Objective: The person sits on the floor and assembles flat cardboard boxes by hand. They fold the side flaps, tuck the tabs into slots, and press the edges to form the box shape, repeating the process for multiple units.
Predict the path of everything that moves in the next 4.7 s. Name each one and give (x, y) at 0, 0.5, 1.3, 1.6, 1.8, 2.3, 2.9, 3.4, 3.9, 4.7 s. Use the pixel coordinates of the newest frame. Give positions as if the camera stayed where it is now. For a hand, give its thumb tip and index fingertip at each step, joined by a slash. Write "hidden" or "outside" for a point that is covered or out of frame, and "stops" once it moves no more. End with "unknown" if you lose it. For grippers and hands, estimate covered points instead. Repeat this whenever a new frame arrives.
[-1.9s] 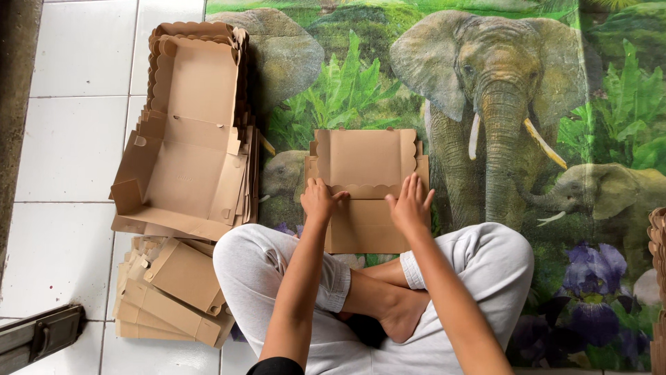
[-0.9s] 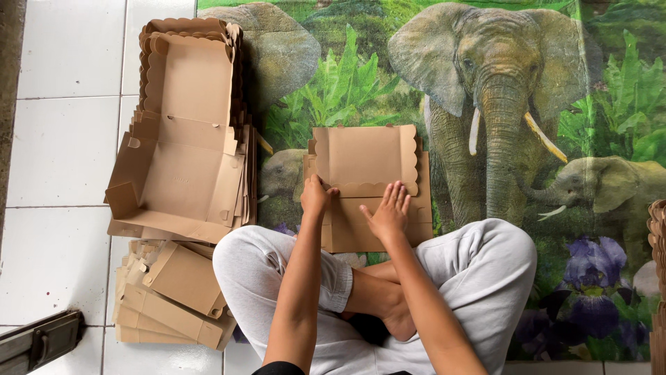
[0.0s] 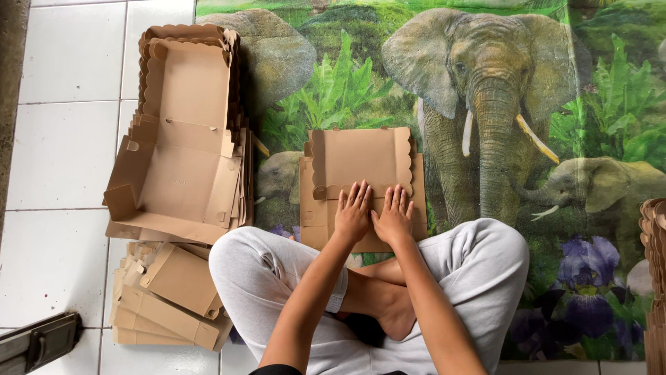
left hand: (368, 212)/(369, 189) (347, 211)/(341, 189) (355, 214)/(357, 191) (340, 215)/(332, 189) (346, 212)/(346, 189) (336, 207)/(326, 185) (335, 206)/(310, 185) (340, 201)/(328, 179) (344, 182)/(335, 163) (352, 163)/(335, 140)
right hand: (371, 212)/(390, 190) (359, 215)/(369, 190) (358, 218)/(367, 190) (366, 214)/(393, 188) (362, 213)/(383, 189) (381, 200)/(401, 187) (401, 199)/(416, 180) (388, 193)/(395, 177) (378, 179)/(388, 160) (366, 163)/(384, 139)

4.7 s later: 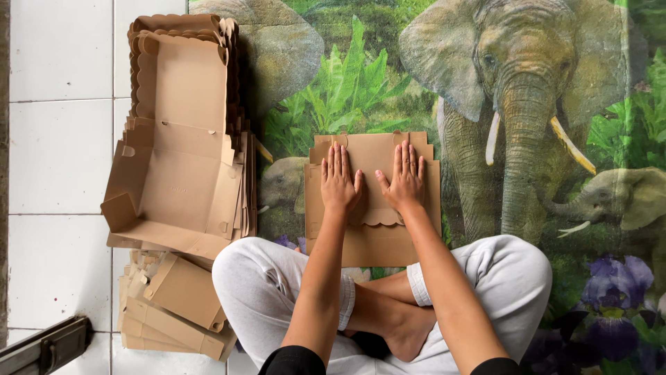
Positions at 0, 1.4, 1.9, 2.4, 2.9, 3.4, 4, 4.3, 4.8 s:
brown cardboard box blank with scalloped edges: (373, 198) (390, 204) (384, 195) (354, 193) (323, 176) (339, 150) (349, 154) (346, 148) (361, 149)
left hand: (361, 173)/(343, 148) (344, 226)/(341, 213) (348, 247)/(338, 231) (344, 229)/(334, 221) (317, 209)/(313, 220) (317, 173)/(316, 175) (327, 206)/(292, 195) (330, 218)/(301, 206) (320, 187)/(318, 188)
right hand: (377, 174)/(398, 147) (428, 238)/(433, 231) (416, 256)/(429, 231) (360, 280)/(356, 272) (425, 198)/(443, 180) (452, 188)/(454, 187) (440, 198)/(451, 188) (439, 179)/(453, 168) (408, 211)/(418, 218)

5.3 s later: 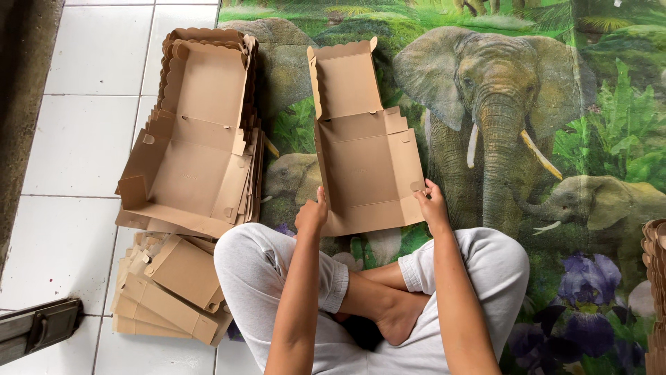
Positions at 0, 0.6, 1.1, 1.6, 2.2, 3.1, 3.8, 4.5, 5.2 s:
left hand: (320, 186)/(313, 205) (343, 192)/(340, 193) (351, 178)/(335, 158) (351, 151)/(334, 128) (348, 169)/(333, 150) (360, 220)/(336, 200) (357, 214)/(365, 205) (323, 224)/(328, 201) (335, 217)/(336, 214)
right hand: (415, 193)/(424, 181) (377, 199)/(383, 184) (361, 177)/(379, 155) (355, 149)/(372, 125) (355, 171)/(372, 148) (365, 242)/(378, 211) (342, 252)/(342, 239) (384, 246)/(379, 213) (406, 221)/(404, 222)

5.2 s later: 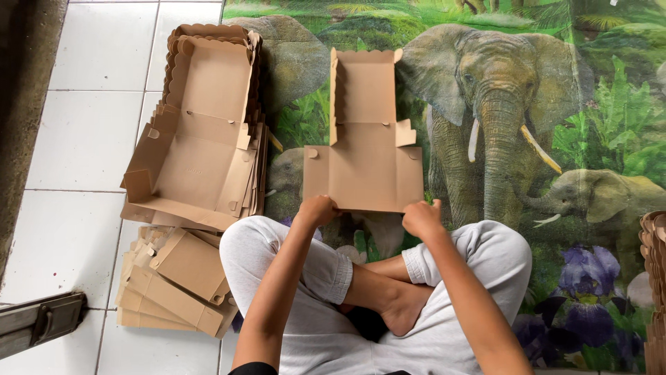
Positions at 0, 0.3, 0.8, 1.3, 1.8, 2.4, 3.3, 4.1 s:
left hand: (338, 211)/(339, 209) (341, 199)/(326, 192) (334, 199)/(321, 191) stops
right hand: (408, 215)/(406, 216) (410, 202)/(415, 186) (319, 237)/(335, 204) (356, 221)/(387, 201) (359, 225)/(385, 202) (328, 236)/(348, 204) (354, 219)/(380, 199) (357, 219)/(385, 200)

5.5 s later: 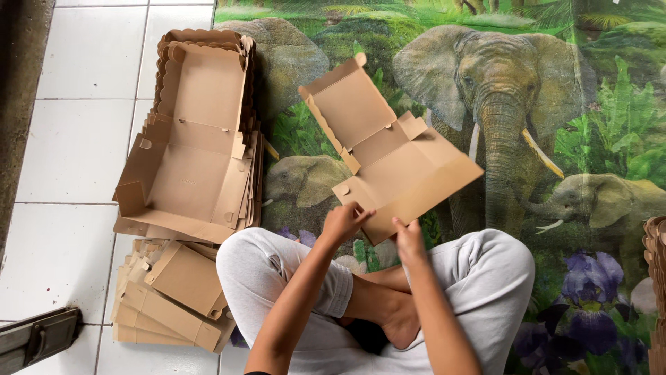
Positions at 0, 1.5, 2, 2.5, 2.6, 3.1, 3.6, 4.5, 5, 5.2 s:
brown cardboard box blank with scalloped edges: (387, 156) (392, 162) (353, 165) (352, 172) (351, 170) (351, 171) (352, 177) (351, 179) stops
left hand: (370, 209)/(360, 213) (396, 167)/(389, 137) (337, 171)/(345, 172) (341, 179)/(329, 165) (343, 175)/(335, 157) (343, 162)/(334, 143) (356, 177)/(354, 154) (355, 180)/(337, 162) (367, 225)/(340, 206) (316, 199)/(308, 190)
right hand: (396, 219)/(404, 213) (458, 195)/(468, 172) (350, 207)/(351, 180) (357, 192)/(380, 171) (358, 183)/(382, 161) (361, 170)/(383, 148) (361, 171)/(385, 150) (364, 172)/(388, 152) (368, 192)/(390, 172) (369, 197)/(391, 177)

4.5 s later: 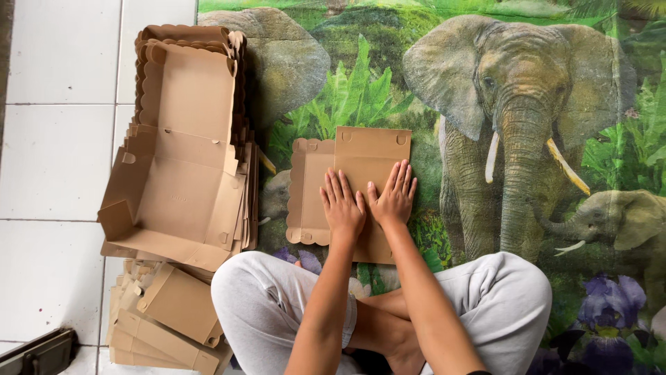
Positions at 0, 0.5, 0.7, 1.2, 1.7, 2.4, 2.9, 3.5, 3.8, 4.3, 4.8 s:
brown cardboard box blank with scalloped edges: (356, 193) (357, 195) (359, 195) (362, 196) (364, 193) (362, 193) (364, 192) (364, 194) (365, 196) (413, 191) (389, 204)
left hand: (361, 194)/(340, 173) (373, 240)/(344, 219) (318, 212)/(310, 201) (323, 224)/(308, 193) (328, 183)/(310, 155) (321, 203)/(308, 185) (317, 201)/(308, 176) (314, 210)/(310, 207) (316, 206)/(298, 197) (326, 183)/(321, 180) (380, 195)/(394, 182)
right hand: (371, 185)/(398, 164) (375, 208)/(400, 186) (376, 213)/(401, 192) (376, 214)/(401, 192) (376, 212)/(401, 190) (376, 213)/(401, 191) (376, 213)/(402, 191) (331, 220)/(366, 192) (337, 222)/(345, 181) (464, 227)/(474, 220) (363, 239)/(363, 241)

